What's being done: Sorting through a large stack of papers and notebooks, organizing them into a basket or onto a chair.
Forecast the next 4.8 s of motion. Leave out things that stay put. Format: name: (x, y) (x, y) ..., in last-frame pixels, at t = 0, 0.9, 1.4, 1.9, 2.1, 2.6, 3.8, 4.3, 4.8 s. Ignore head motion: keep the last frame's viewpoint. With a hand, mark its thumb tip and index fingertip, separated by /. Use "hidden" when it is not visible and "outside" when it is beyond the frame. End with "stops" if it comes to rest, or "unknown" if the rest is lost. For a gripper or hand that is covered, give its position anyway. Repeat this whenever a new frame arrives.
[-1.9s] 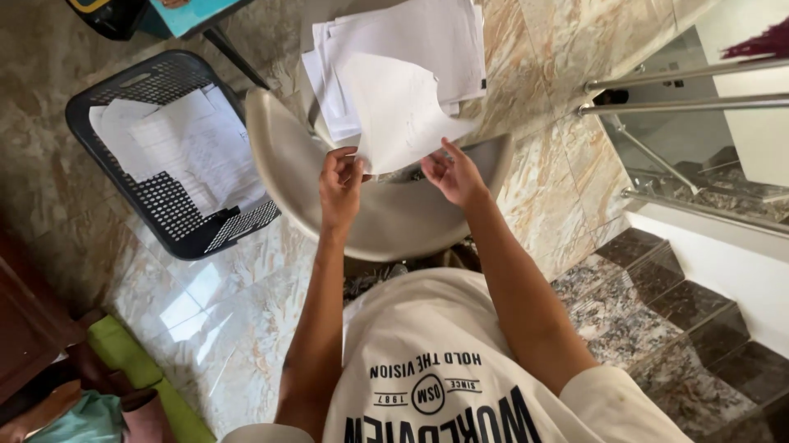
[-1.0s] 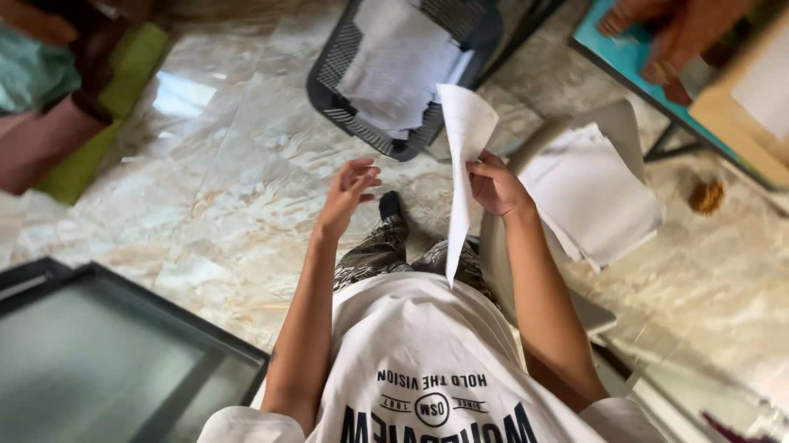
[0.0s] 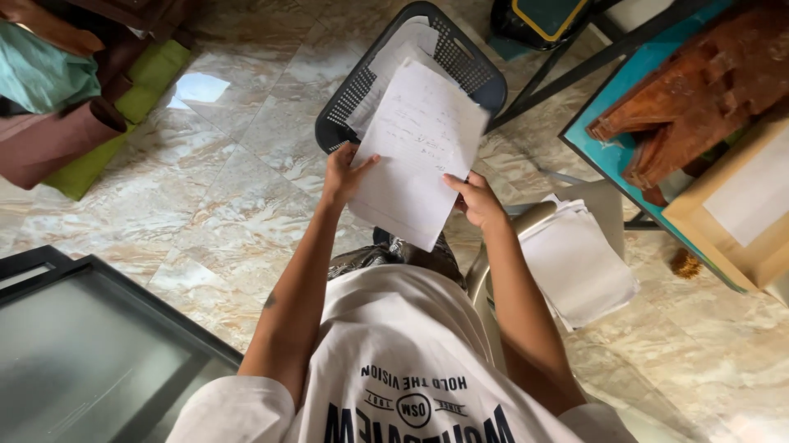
white handwritten sheet: (419, 154) (403, 152) (438, 99) stops
white handwritten notebook page: hidden hidden hidden hidden hidden hidden (629, 245) (516, 196) (473, 139)
folded white handwritten paper: (577, 265) (577, 265) (577, 265) (577, 265) (577, 265) (577, 265) (594, 244) (587, 234) (549, 189)
left hand: (377, 156)/(368, 155) (350, 155)/(348, 139) (351, 170)/(345, 157) (530, 212)/(537, 205) (575, 251)/(579, 246) (535, 241)/(528, 217) (592, 268)/(590, 248) (509, 154)/(510, 125) (452, 92)/(443, 69)
right hand: (445, 176)/(446, 171) (428, 140)/(428, 143) (458, 158)/(457, 157) (557, 278)/(549, 267) (576, 305)/(571, 299) (579, 317)/(572, 314) (568, 295)/(586, 281) (647, 257)/(634, 255) (597, 227)/(605, 228)

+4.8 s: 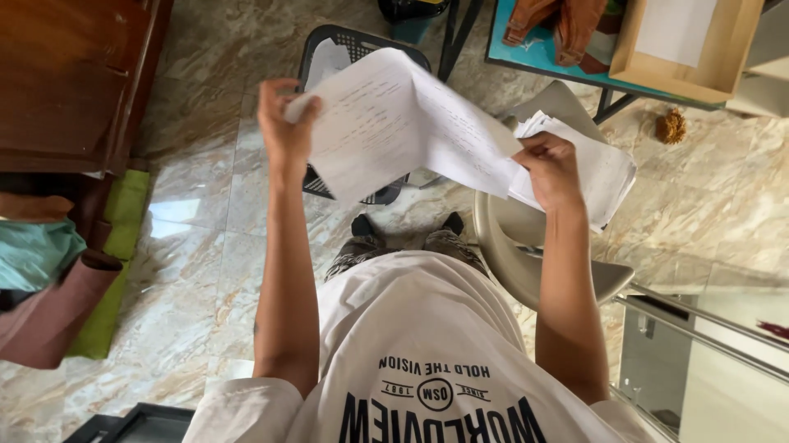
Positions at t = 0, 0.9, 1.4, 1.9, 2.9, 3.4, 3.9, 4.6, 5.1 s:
white handwritten notebook page: (360, 129) (373, 123) (342, 138) (351, 154) (351, 128) stops
folded white handwritten paper: (466, 138) (433, 133) (443, 131) (428, 178) (415, 163) (414, 154) (408, 164) (405, 150) (390, 156)
left hand: (318, 99)/(298, 84) (365, 138)/(373, 141) (336, 153)/(328, 140) (346, 152)/(326, 146) (388, 179)/(381, 180) (394, 171)/(379, 166) (374, 173)/(362, 163) (387, 172)/(380, 141) (332, 191)/(322, 176)
right hand: (515, 148)/(522, 145) (449, 153)/(446, 148) (483, 147)/(485, 148) (459, 188)/(462, 189) (400, 197)/(397, 191) (400, 192)/(402, 184) (428, 170)/(430, 173) (393, 166)/(394, 158) (418, 145)/(422, 141)

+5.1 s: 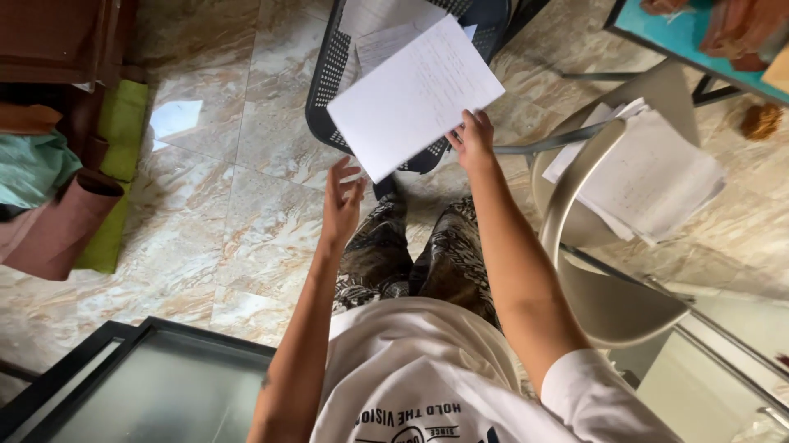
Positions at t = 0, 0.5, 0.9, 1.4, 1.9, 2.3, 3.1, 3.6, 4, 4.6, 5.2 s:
folded white handwritten paper: (415, 96) (347, 37) stops
lined sheet with scattered notes: (653, 172) (653, 172) (653, 172) (653, 172) (665, 170) (686, 175) (602, 193) (485, 253) (524, 276) (473, 261) (463, 169)
folded lined paper with handwriting: hidden hidden hidden hidden hidden (612, 178) (519, 162) (388, 199) (385, 190) (426, 189) (354, 201)
left hand: (362, 178)/(350, 157) (408, 162)/(398, 140) (615, 210)/(619, 206) (551, 183)/(533, 164) (557, 185)/(552, 182) (589, 198)/(568, 189) (497, 180)/(482, 156) (378, 176)/(354, 151) (392, 187)/(399, 173) (412, 180)/(412, 183) (345, 214)/(339, 210)
right hand: (465, 111)/(469, 104) (483, 159)/(471, 150) (628, 211)/(618, 206) (610, 221)/(599, 216) (593, 211)/(582, 209) (610, 214)/(606, 213) (580, 213)/(585, 200) (542, 191)/(541, 169) (530, 195)/(528, 166) (461, 213)/(462, 194) (502, 158)/(500, 151)

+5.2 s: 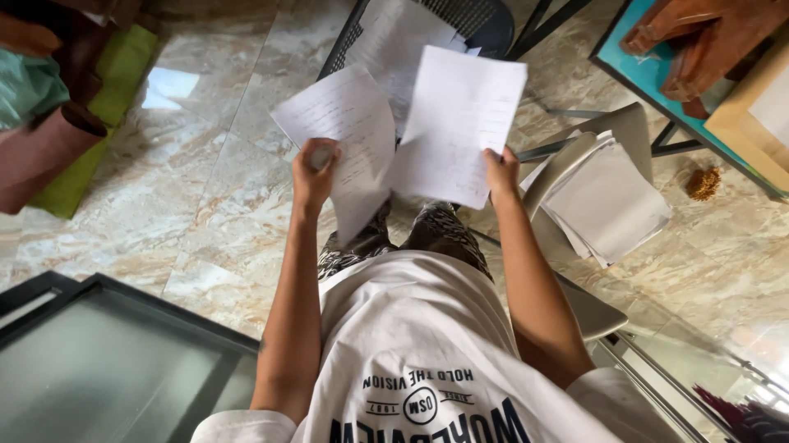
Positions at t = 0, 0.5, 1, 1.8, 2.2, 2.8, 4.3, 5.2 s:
lined sheet with scattered notes: (456, 126) (446, 69) (401, 53) stops
folded lined paper with handwriting: (349, 141) (346, 124) (373, 140) (443, 136) (443, 143) (400, 137) (463, 107) (416, 149)
left hand: (337, 150)/(333, 145) (330, 146)/(323, 122) (354, 137)/(344, 103) (435, 171)/(425, 136) (388, 132)/(385, 128) (415, 155)/(402, 129) (399, 130)/(420, 129) (379, 133)/(380, 116)
right hand: (484, 150)/(483, 145) (461, 111)/(476, 99) (432, 150)/(427, 142) (433, 153)/(436, 135) (464, 155)/(462, 139) (454, 150)/(466, 136) (484, 133)/(482, 117) (447, 166)/(444, 161)

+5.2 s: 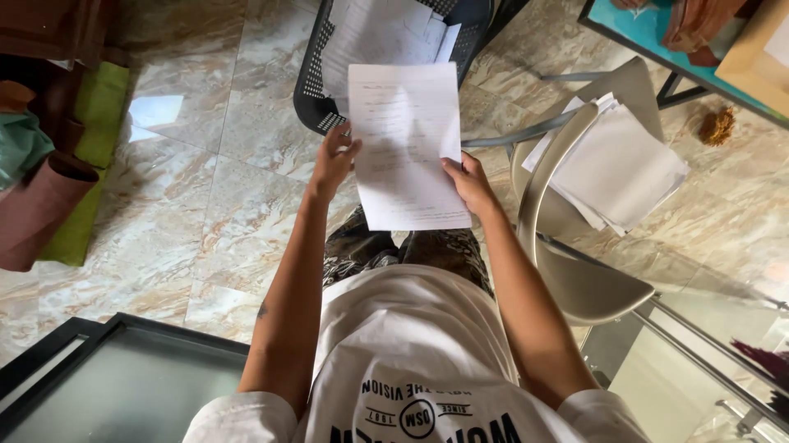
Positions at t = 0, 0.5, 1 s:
folded lined paper with handwriting: (408, 145) (393, 73) (393, 73)
left hand: (364, 142)/(363, 123) (335, 164)/(324, 149) (476, 152)/(478, 144)
right hand: (441, 161)/(438, 155) (426, 123)/(448, 111) (535, 187)/(531, 180)

